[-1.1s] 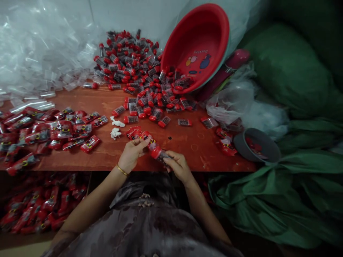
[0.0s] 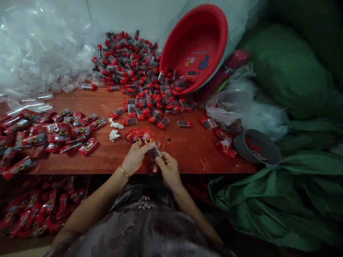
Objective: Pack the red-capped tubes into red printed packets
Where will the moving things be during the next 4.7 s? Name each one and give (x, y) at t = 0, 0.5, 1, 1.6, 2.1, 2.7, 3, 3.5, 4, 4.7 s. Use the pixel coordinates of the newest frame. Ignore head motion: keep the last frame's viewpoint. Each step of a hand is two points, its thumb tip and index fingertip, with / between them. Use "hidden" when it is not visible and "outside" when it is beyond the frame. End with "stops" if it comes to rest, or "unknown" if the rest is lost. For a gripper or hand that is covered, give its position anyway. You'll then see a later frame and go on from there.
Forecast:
red printed packet: (148, 139) (97, 128) hidden hidden hidden hidden hidden hidden hidden hidden
red-capped tube: (163, 123) (162, 122) (165, 147) (168, 147) (168, 147) (168, 147) (166, 147) (166, 153) (158, 151) (157, 146)
red printed packet: hidden hidden (138, 140) (135, 137) (140, 135) (146, 140) (143, 139) (146, 141) (146, 144) (145, 140)
left hand: (158, 144)/(157, 145) (93, 124)/(101, 126) (141, 143)/(142, 141) (134, 142)/(130, 131) (141, 137)/(141, 139) (148, 140)/(146, 142) (145, 133)/(140, 139) (144, 136)/(141, 140) (147, 140)/(147, 142) (155, 143)/(154, 142)
right hand: (156, 155)/(155, 156) (163, 125)/(162, 117) (163, 149)/(166, 142) (139, 144)/(136, 141) (144, 141)/(148, 131) (150, 141)/(149, 148) (168, 148)/(169, 138) (166, 156)/(165, 152) (160, 153)/(159, 151) (154, 147)/(154, 145)

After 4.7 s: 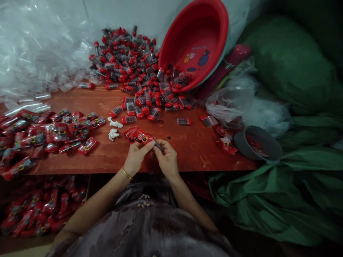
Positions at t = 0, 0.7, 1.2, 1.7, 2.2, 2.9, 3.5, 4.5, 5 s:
red-capped tube: (156, 145) (156, 147) (152, 142) (150, 140) hidden hidden hidden hidden hidden
red printed packet: (145, 139) (142, 136) (147, 134) (146, 137) (130, 143) hidden hidden hidden hidden
red-capped tube: (184, 121) (184, 121) (184, 121) (184, 121) (184, 121) (163, 136) (160, 137) stops
red printed packet: hidden hidden hidden hidden hidden hidden hidden (139, 133) (144, 143)
left hand: (155, 142)/(153, 141) (161, 141)/(159, 141) (158, 142)/(160, 141) (155, 142)/(158, 145) (139, 140)/(143, 142) (139, 143)/(139, 139) (132, 141)/(129, 132) (133, 130)/(135, 125) (146, 145)/(145, 147)
right hand: (154, 146)/(154, 144) (155, 149)/(154, 149) (155, 147)/(156, 147) (154, 147)/(154, 148) (147, 139)/(152, 131) (150, 146)/(149, 140) (138, 138)/(139, 139) (145, 130)/(148, 127) (150, 142)/(148, 152)

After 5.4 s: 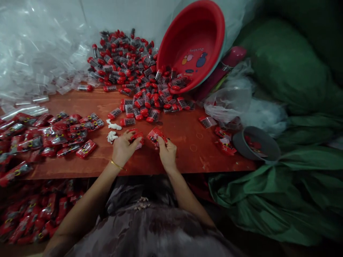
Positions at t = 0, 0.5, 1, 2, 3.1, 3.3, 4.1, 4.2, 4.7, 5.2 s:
red-capped tube: hidden hidden hidden (158, 137) (160, 138) (161, 140) (162, 145) (162, 146) (157, 152) (158, 149)
red printed packet: (155, 136) (155, 136) (154, 137) hidden (142, 142) (140, 141) (146, 141) (146, 141) (145, 142) (143, 141)
red printed packet: hidden hidden (148, 149) (141, 176) stops
right hand: (158, 138)/(154, 145) (157, 138)/(153, 142) (159, 135)/(154, 141) (154, 139)/(162, 141) (158, 141)/(164, 136) (159, 143)/(163, 137) (162, 153)/(163, 142) (162, 153)/(162, 143) (156, 158)/(157, 147) (157, 156)/(158, 144)

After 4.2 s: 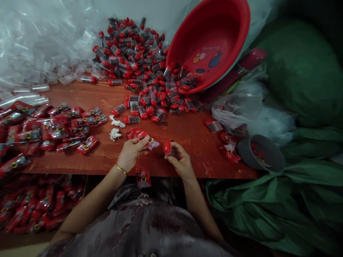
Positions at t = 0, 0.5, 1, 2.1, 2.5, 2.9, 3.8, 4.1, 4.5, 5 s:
red-capped tube: (168, 148) (162, 155) (163, 152) (166, 147) (168, 144) (165, 143) (167, 143) (170, 146) (162, 153) (158, 151)
red printed packet: (151, 143) (150, 143) (148, 142) (151, 149) (147, 142) (157, 160) (145, 139) stops
left hand: (151, 137)/(148, 140) (151, 138)/(149, 141) (149, 137)/(146, 141) (155, 148)/(150, 154) (149, 138)/(146, 143) (161, 156)/(151, 163) (148, 140)/(145, 142) (147, 137)/(145, 140) (151, 139)/(149, 141) (149, 139)/(148, 141)
right hand: (167, 157)/(167, 145) (160, 161)/(162, 149) (162, 158)/(164, 147) (172, 144)/(160, 139) (172, 145)/(169, 142) (163, 150)/(158, 140) (170, 145)/(170, 140) (174, 148)/(170, 147) (164, 156)/(161, 154) (159, 156)/(159, 152)

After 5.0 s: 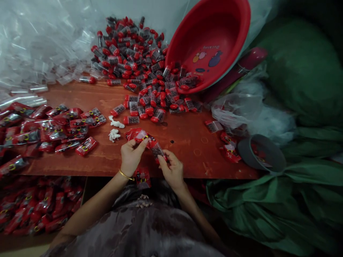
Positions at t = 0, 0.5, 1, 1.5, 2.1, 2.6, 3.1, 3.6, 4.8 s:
red printed packet: (146, 138) (148, 140) (152, 143) (150, 151) (146, 146) (125, 144) (89, 152) hidden hidden
red printed packet: (143, 178) (143, 178) (143, 178) (143, 178) (143, 178) (143, 178) (143, 178) (146, 170) (136, 155)
left hand: (149, 140)/(147, 142) (154, 144)/(152, 144) (154, 143)/(152, 144) (160, 157)/(157, 160) (136, 145)/(126, 132) (128, 148)/(127, 136) (97, 149)/(94, 142) (145, 173)/(147, 175) (143, 163)/(141, 159)
right hand: (159, 157)/(158, 153) (158, 155)/(156, 153) (156, 153)/(157, 143) (153, 144)/(148, 148) (145, 147)/(143, 141) (138, 151)/(135, 145) (152, 182)/(150, 190) (148, 179)/(146, 185) (147, 160)/(147, 170)

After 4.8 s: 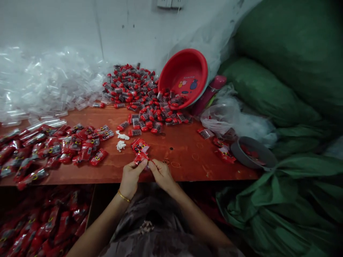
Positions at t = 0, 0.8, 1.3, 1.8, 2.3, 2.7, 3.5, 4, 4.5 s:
red printed packet: (142, 158) (137, 157) (162, 172) (154, 160) (154, 176) (147, 167) (142, 159) (145, 158) (145, 157)
red-capped tube: (157, 128) (165, 147) (169, 158) (162, 158) (163, 155) (163, 155) (164, 159) (160, 166) (156, 165)
left hand: (148, 160)/(147, 161) (140, 154)/(140, 155) (164, 174)/(165, 176) (159, 159)/(157, 161) (158, 179)/(153, 183) (154, 166)/(153, 168) (145, 154)/(145, 159) (148, 154)/(147, 158) (148, 154)/(145, 158)
right hand: (151, 161)/(152, 172) (167, 146)/(162, 142) (167, 158)/(163, 152) (168, 156)/(162, 152) (159, 171)/(158, 172) (155, 165)/(155, 171) (164, 161)/(165, 159) (160, 168)/(162, 165) (157, 169)/(158, 167)

